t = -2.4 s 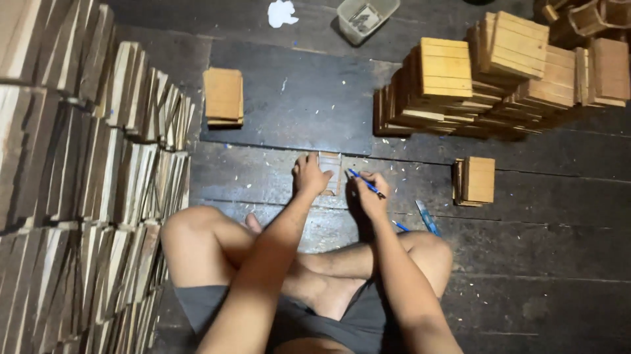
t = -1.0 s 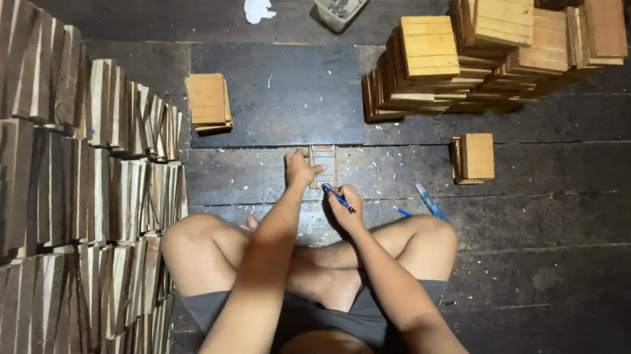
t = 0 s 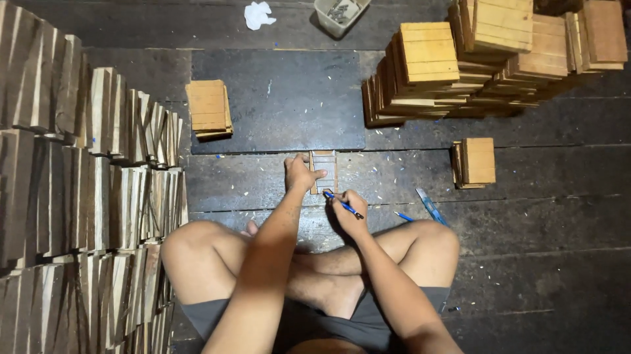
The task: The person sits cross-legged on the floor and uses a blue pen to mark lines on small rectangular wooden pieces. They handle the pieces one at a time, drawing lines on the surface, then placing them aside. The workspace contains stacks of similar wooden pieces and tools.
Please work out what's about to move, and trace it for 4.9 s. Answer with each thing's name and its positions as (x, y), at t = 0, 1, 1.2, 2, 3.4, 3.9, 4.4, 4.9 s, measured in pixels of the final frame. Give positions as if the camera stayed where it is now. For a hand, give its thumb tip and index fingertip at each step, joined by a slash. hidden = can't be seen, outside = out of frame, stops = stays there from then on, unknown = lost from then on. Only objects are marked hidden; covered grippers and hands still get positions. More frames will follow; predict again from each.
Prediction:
blue pen: (344, 205) (338, 206) (336, 205) (345, 204) (335, 147) (335, 139) stops
right hand: (335, 199)/(343, 206) (331, 198)/(337, 206) (329, 197)/(335, 205) (338, 197)/(344, 205) (323, 149)/(329, 149) (328, 144)/(333, 145) (328, 148)/(330, 145) (323, 143)/(328, 142)

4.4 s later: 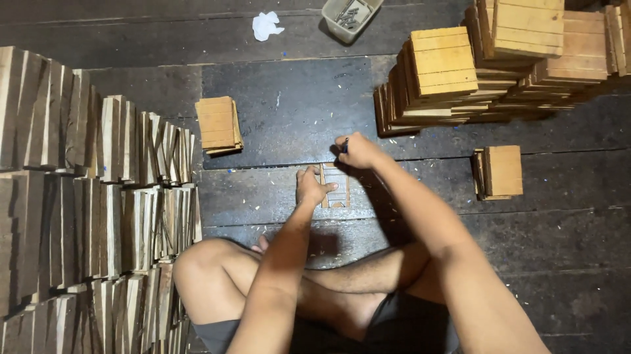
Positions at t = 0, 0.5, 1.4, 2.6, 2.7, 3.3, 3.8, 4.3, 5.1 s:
blue pen: (343, 148) (345, 150) (328, 145) (348, 158) (349, 164) (403, 201) (394, 203) (389, 219) (455, 218)
clear plastic template: (336, 185) (336, 185) (336, 185) (336, 185) (336, 185) (341, 210) (346, 224) stops
small rectangular wooden piece: (335, 186) (335, 186) (335, 186) (335, 186) (335, 186) (333, 184) (335, 181) (342, 200) (225, 117)
left hand: (337, 188)/(320, 175) (337, 187)/(320, 174) (338, 187)/(320, 173) (338, 186)/(322, 172) (338, 186)/(321, 171) (350, 185)/(321, 170) (337, 175)/(327, 166) (344, 195)/(317, 179) (244, 126)/(194, 98)
right hand: (340, 161)/(342, 158) (335, 156)/(340, 155) (333, 161)/(334, 155) (333, 159)/(341, 161) (334, 163)/(343, 164) (395, 192)/(394, 193) (382, 197)/(385, 192) (363, 217)/(363, 200) (453, 208)/(450, 196)

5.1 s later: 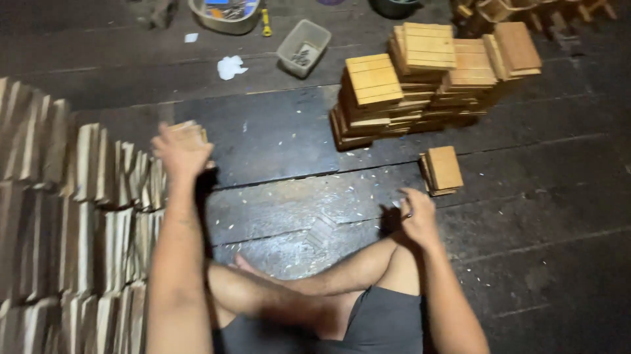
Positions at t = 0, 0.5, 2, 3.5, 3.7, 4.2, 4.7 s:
blue pen: (406, 208) (449, 166) (320, 202) (309, 208) stops
clear plastic template: (318, 233) (318, 233) (292, 217) (299, 199) stops
small rectangular wooden piece: (191, 141) (188, 144) (184, 155) stops
small rectangular wooden piece: (445, 167) (442, 164) (300, 200) stops
left hand: (210, 148)/(162, 126) (204, 152)/(174, 130) (297, 209)/(281, 194) (298, 221)/(295, 205) stops
right hand: (403, 200)/(399, 190) (427, 177)/(454, 165) (305, 207)/(313, 206) (308, 219)/(310, 209) stops

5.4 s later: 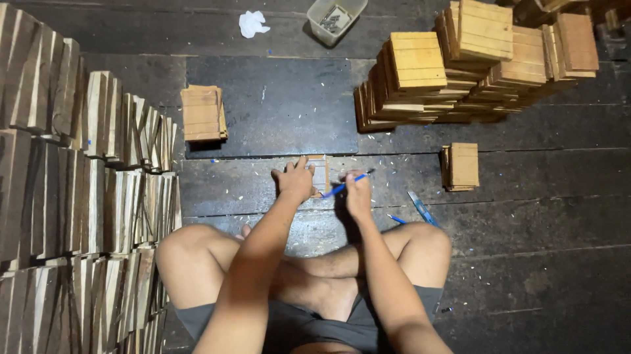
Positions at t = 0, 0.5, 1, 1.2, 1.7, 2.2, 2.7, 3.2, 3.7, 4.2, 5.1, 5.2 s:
blue pen: (346, 184) (346, 176) (339, 172) (343, 180) (347, 182) (341, 180) (343, 170) (342, 182) (339, 210) (329, 211) stops
right hand: (351, 174)/(343, 177) (341, 171)/(340, 171) (332, 166)/(335, 168) (336, 175)/(339, 181) (340, 179)/(341, 181) (335, 179)/(339, 182) (334, 165)/(335, 167) (333, 177)/(336, 180) (332, 207)/(336, 209) (324, 207)/(329, 212) stops

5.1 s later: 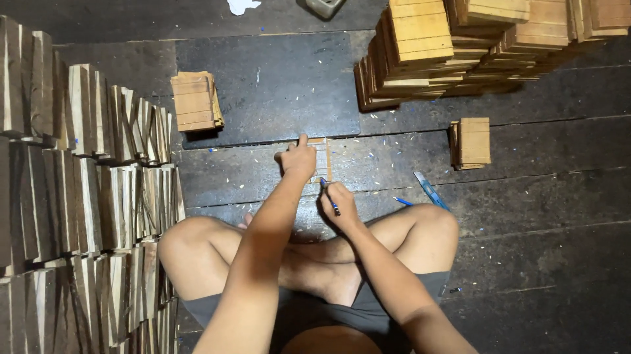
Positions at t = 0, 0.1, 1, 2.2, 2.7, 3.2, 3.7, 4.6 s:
blue pen: (330, 197) (331, 197) (329, 197) (325, 152) (306, 154) (292, 128) (301, 157) (329, 134)
left hand: (312, 168)/(312, 157) (311, 166)/(311, 157) (307, 156)/(310, 158) (341, 172)/(335, 171) (333, 175)/(326, 170) (335, 183)/(322, 172) (343, 187)/(325, 173) (339, 173)/(340, 168)
right hand: (325, 192)/(328, 198) (326, 191)/(329, 197) (322, 193)/(327, 199) (319, 157)/(321, 152) (304, 167)/(304, 159) (287, 143)/(290, 138) (299, 169)/(300, 164) (320, 137)/(325, 135)

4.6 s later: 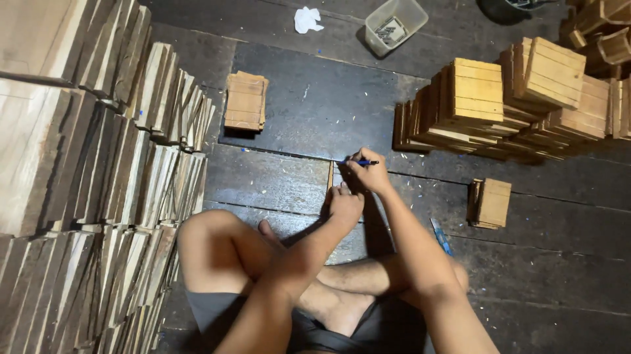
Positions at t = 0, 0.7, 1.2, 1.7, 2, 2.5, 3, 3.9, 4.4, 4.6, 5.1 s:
blue pen: (359, 162) (361, 157) (356, 151) (358, 149) (360, 155) (364, 148) (338, 156) (366, 170) (409, 206) (408, 204) (366, 201)
clear plastic template: (343, 180) (343, 180) (343, 180) (343, 180) (343, 180) (343, 180) (343, 180) (343, 180) (342, 184) (351, 191) (369, 193)
left hand: (355, 201)/(357, 196) (355, 200)/(353, 195) (355, 201)/(355, 195) (356, 201)/(355, 195) (356, 202)/(355, 197) (359, 201)/(359, 198) (359, 202)/(354, 203) (359, 208)/(355, 205) (360, 202)/(351, 179) (353, 211)/(361, 197) (354, 190)/(343, 163)
right hand: (349, 163)/(355, 163) (350, 158)/(357, 158) (350, 159)/(352, 155) (351, 157)/(352, 154) (349, 158)/(355, 159) (352, 156)/(358, 154) (345, 164)/(336, 162) (354, 166)/(361, 168) (401, 196)/(404, 195) (401, 194)/(404, 193) (354, 216)/(368, 190)

